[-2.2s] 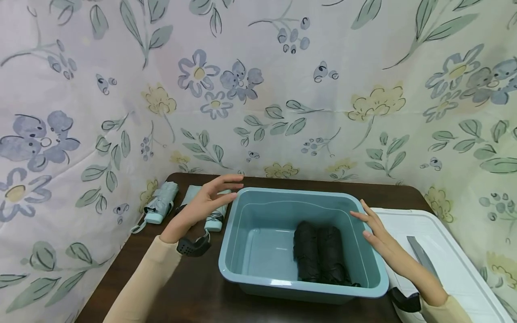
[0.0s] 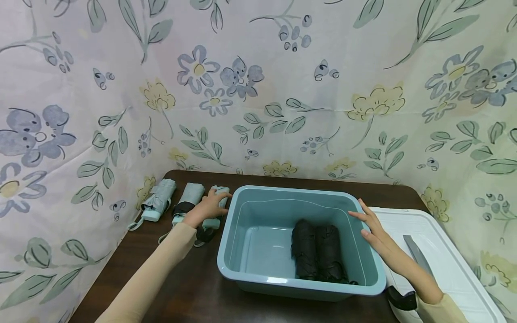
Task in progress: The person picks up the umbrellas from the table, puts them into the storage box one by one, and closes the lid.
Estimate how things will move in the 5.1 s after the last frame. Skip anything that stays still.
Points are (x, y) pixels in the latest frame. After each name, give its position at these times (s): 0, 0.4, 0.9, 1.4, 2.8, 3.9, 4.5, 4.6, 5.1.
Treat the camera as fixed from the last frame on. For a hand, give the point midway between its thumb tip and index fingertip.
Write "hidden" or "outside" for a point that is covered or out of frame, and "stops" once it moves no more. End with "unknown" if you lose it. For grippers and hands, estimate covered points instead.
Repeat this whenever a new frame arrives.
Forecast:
light blue folded umbrella: (216, 205) (216, 205) (216, 205) (215, 204) (210, 205) (212, 197) (215, 193) (214, 192) (214, 188)
left hand: (230, 204) (228, 207) (225, 211) (224, 212) (216, 204) (215, 191) (215, 183) (214, 181) (216, 178)

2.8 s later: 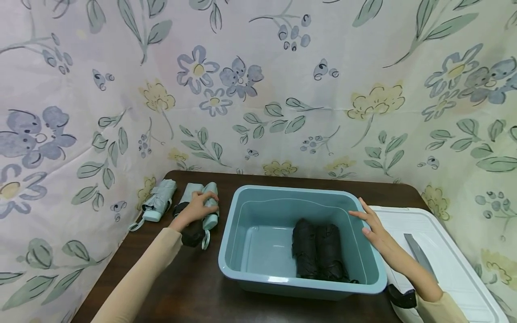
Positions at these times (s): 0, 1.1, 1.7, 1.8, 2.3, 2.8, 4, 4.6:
light blue folded umbrella: (211, 205) (212, 197) (214, 192) (213, 191) (214, 187) (225, 189) (247, 193) (267, 198)
left hand: (216, 204) (215, 191) (216, 183) (215, 181) (216, 178) (225, 177) (250, 181) (270, 188)

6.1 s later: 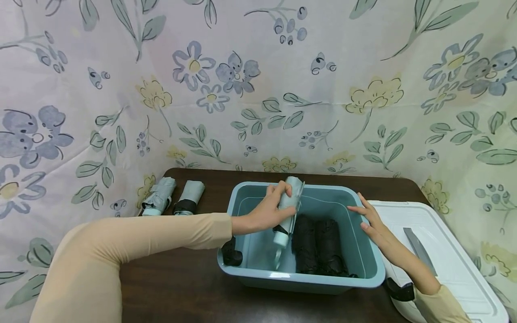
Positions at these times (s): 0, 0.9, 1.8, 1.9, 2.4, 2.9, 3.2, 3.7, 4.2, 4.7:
light blue folded umbrella: (287, 211) (287, 233) (287, 243) stops
left hand: (291, 203) (291, 223) (292, 233) (292, 232) (293, 230) (293, 229) (288, 231) (279, 220) (266, 202) (249, 192)

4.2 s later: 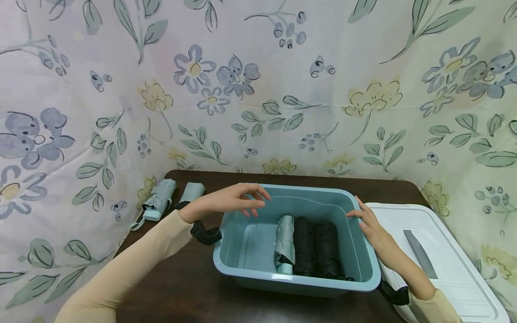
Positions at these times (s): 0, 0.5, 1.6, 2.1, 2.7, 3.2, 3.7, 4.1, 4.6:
left hand: (266, 203) (249, 193) (220, 188) (212, 192) (207, 195) (204, 197) (199, 199) stops

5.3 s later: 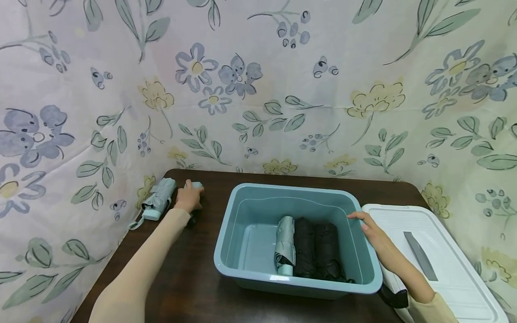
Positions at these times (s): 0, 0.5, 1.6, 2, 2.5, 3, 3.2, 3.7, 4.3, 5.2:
light blue folded umbrella with black band: (190, 200) (188, 199) (187, 195) (191, 193) (196, 189) (202, 187) (208, 187) (228, 193) (248, 208) (266, 227)
left hand: (199, 200) (197, 200) (198, 187) (198, 182) (202, 178) (209, 171) (215, 170) (234, 175) (257, 194) (277, 215)

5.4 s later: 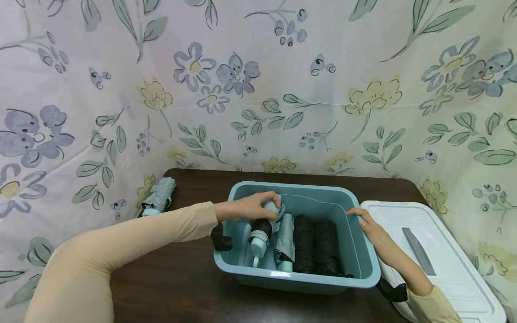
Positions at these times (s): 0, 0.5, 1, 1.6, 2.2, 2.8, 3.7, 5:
light blue folded umbrella with black band: (264, 224) (268, 233) (268, 237) stops
left hand: (277, 214) (280, 222) (280, 227) (282, 229) (282, 230) (275, 221) (273, 215) (236, 183)

